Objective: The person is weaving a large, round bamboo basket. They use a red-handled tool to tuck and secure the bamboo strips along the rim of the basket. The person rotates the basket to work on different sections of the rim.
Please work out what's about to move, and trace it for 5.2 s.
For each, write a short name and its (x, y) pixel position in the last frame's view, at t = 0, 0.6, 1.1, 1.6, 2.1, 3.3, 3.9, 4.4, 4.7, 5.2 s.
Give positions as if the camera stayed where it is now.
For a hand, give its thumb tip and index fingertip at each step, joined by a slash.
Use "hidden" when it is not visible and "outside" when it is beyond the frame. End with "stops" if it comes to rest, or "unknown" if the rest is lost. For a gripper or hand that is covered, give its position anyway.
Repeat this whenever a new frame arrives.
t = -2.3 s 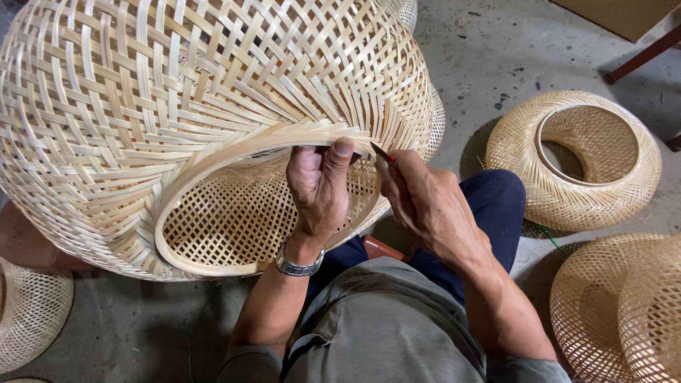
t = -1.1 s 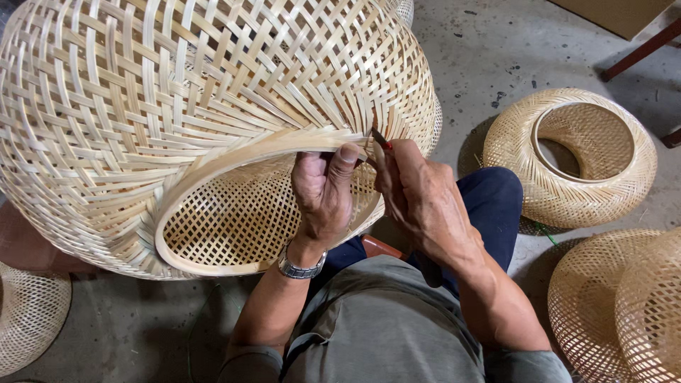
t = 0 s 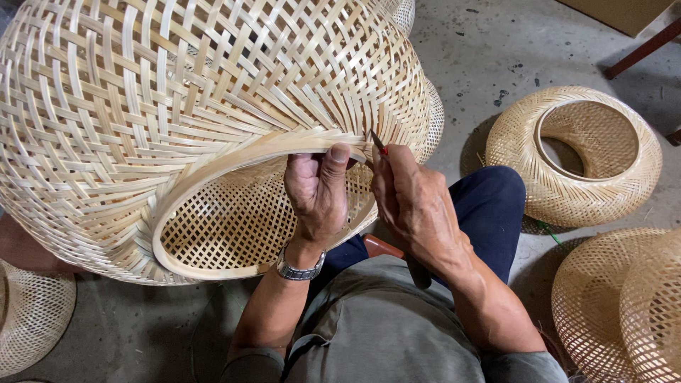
large round woven bamboo basket: (213, 123) (212, 121) (211, 122) (215, 118) (219, 118) (206, 135) (207, 135) (201, 133) (204, 124) (203, 125)
red-handled knife tool: (389, 168) (390, 173) (383, 178) (385, 181) (375, 185) (387, 172) (381, 167) (376, 180) (429, 174) (441, 163)
left hand: (339, 153)/(339, 135) (334, 152)/(336, 137) (365, 151)/(344, 134) (340, 131)/(334, 115) (352, 144)/(330, 131) (369, 141)/(362, 128) (361, 139)/(354, 126) (359, 134)/(350, 121) (350, 133)/(339, 117) (361, 151)/(361, 145)
right hand: (374, 166)/(387, 167) (375, 168)/(385, 163) (369, 180)/(380, 173) (368, 177)/(378, 177) (361, 186)/(375, 185) (379, 190)/(390, 169) (378, 183)/(388, 178) (373, 194)/(378, 175) (405, 155)/(425, 131) (388, 174)/(446, 101)

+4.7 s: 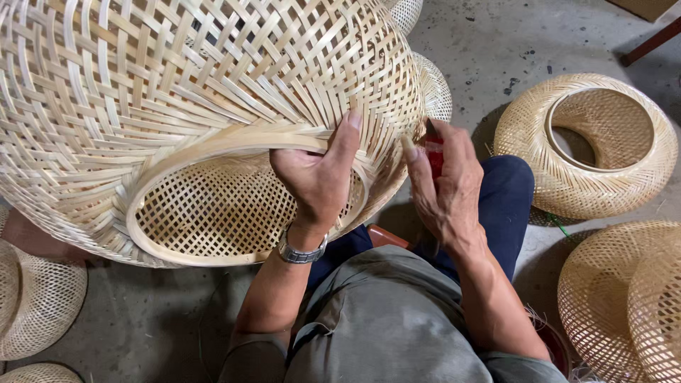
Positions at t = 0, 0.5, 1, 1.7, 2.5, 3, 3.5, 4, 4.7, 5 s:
large round woven bamboo basket: (202, 110) (202, 111) (217, 107) (202, 118) (208, 114) (208, 114) (205, 111) (204, 111) (211, 119) (213, 114)
red-handled knife tool: (434, 163) (447, 151) (459, 166) (449, 188) (394, 172) (389, 167) (395, 158) (394, 146) (383, 145) (386, 144)
left hand: (352, 120)/(341, 103) (364, 138)/(363, 131) (324, 133)/(339, 150) (329, 126)/(330, 98) (340, 139)/(343, 113) (344, 141)/(347, 117) (344, 137)/(346, 114) (336, 136)/(343, 112) (343, 120)/(346, 118) (353, 125)/(345, 109)
right hand: (410, 142)/(431, 118) (392, 162)/(454, 85) (404, 184)/(446, 100) (456, 169)/(436, 152) (391, 189)/(397, 148) (388, 182)/(396, 154) (388, 166)/(402, 165) (387, 146)/(406, 167) (388, 133)/(384, 154) (387, 146)/(392, 157)

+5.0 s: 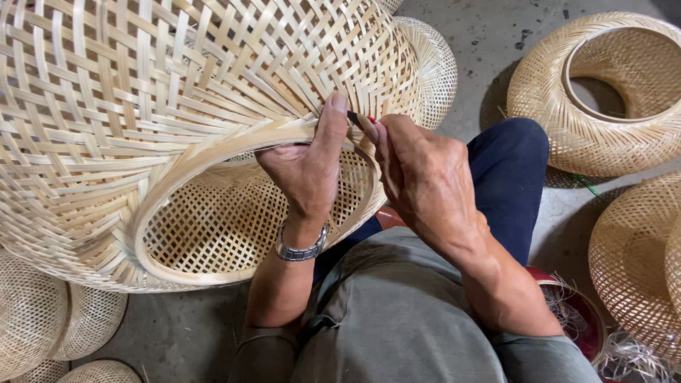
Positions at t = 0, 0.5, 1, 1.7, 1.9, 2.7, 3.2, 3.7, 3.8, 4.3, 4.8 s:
red-handled knife tool: (375, 126) (360, 126) (359, 128) (385, 139) (380, 160) (377, 165) (374, 162) (382, 156) (380, 154) (375, 162) (377, 165)
left hand: (340, 108)/(329, 92) (322, 119)/(322, 103) (308, 116)/(297, 92) (299, 124)/(305, 105) (304, 129)/(309, 112) (316, 127)/(324, 109) (331, 132)/(325, 118) (342, 130)/(337, 111) (349, 131)/(345, 112) (338, 116)/(331, 102) (332, 129)/(332, 120)
right hand: (374, 127)/(384, 138) (359, 129)/(360, 131) (366, 113)/(378, 132) (384, 157)/(382, 149) (376, 179)/(381, 161) (368, 176)/(372, 164) (366, 175)/(370, 159) (374, 162)/(381, 153) (374, 163)/(384, 159) (367, 175)/(370, 154) (367, 179)/(367, 159)

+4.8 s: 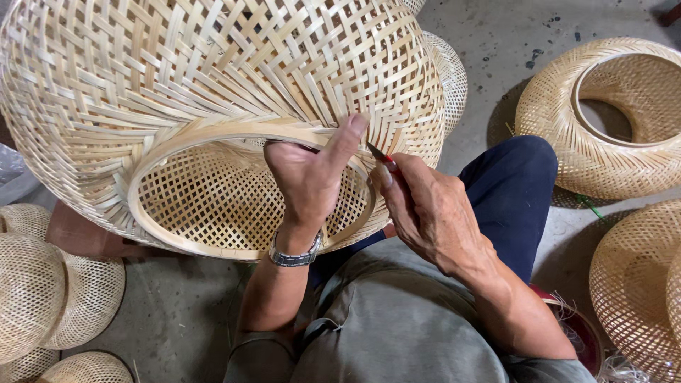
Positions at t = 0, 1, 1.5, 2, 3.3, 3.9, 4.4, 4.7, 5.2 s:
large round woven bamboo basket: (221, 101) (220, 111) (223, 114) (224, 113) (229, 110) (232, 110) (228, 116) (237, 117) (223, 129)
red-handled knife tool: (393, 168) (411, 160) (389, 160) (385, 154) (391, 163) (391, 159) (380, 152) (388, 168) (379, 168)
left hand: (351, 132)/(352, 122) (321, 124)/(346, 147) (328, 131)/(356, 143) (338, 128)/(362, 143) (328, 132)/(353, 133) (327, 127)/(355, 135) (320, 143)/(350, 150) (331, 142)/(338, 180) (341, 157)/(341, 173)
right hand: (382, 181)/(383, 162) (411, 171)/(406, 149) (394, 172)/(387, 154) (382, 174)/(386, 148) (397, 141)/(381, 145) (396, 133)/(381, 142) (387, 143)/(385, 141) (389, 139)/(378, 152) (381, 159)/(380, 155)

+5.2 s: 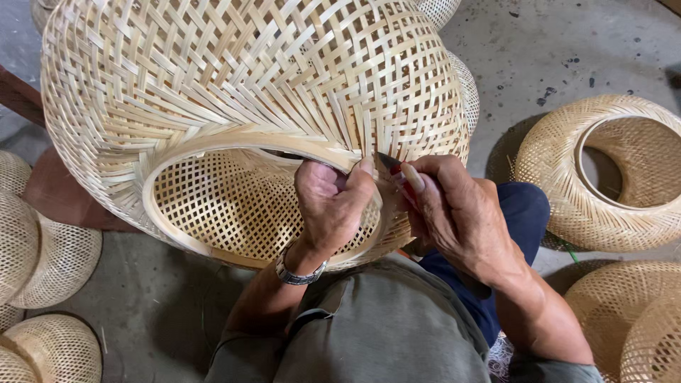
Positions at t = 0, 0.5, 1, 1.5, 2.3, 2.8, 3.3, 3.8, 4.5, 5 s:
large round woven bamboo basket: (255, 117) (249, 119) (248, 115) (241, 118) (242, 118) (239, 122) (237, 122) (244, 118) (249, 119) (252, 118)
red-handled knife tool: (405, 185) (406, 178) (412, 177) (445, 199) (429, 199) (428, 183) (421, 184) (424, 180) (416, 181) (414, 175)
left hand: (368, 166)/(365, 183) (374, 168)/(370, 177) (370, 170)/(372, 166) (373, 171)/(386, 160) (373, 170)/(388, 154) (367, 177)/(381, 162) (370, 178)/(388, 165) (359, 173)/(372, 161) (361, 165)/(372, 161) (363, 163)/(374, 155)
right hand: (411, 177)/(408, 172) (407, 175)/(411, 163) (418, 174)/(417, 166) (413, 201)/(415, 153) (392, 204)/(391, 152) (396, 177)/(406, 145) (388, 173)/(402, 149) (389, 168)/(404, 150) (415, 196)/(416, 174) (415, 194)/(418, 155)

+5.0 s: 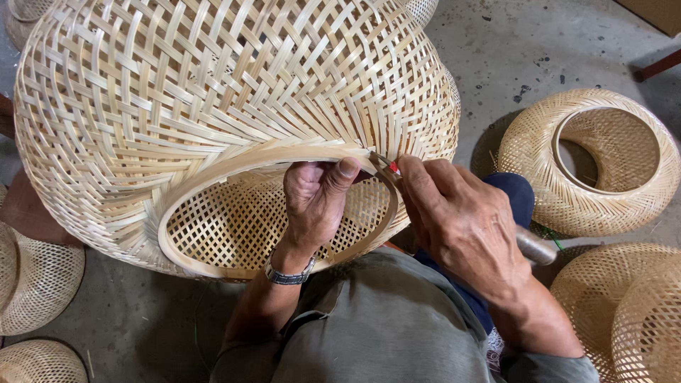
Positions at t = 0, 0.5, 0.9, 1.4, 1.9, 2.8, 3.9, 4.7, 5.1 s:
red-handled knife tool: (402, 173) (407, 170) (404, 173) (406, 165) (413, 147) (400, 168) (399, 160) stops
left hand: (352, 165)/(362, 156) (351, 167)/(358, 154) (353, 166)/(360, 153) (358, 162)/(365, 149) (364, 164)/(369, 148) (357, 166)/(365, 146) (363, 164)/(367, 141) (367, 160)/(372, 140) (373, 161)/(375, 140)
right hand: (405, 193)/(405, 154) (406, 187)/(410, 153) (409, 199)/(409, 161) (405, 188)/(412, 149) (410, 161)/(407, 151) (397, 188)/(405, 162) (394, 177)/(400, 151) (399, 181)/(406, 156) (396, 173)/(406, 148)

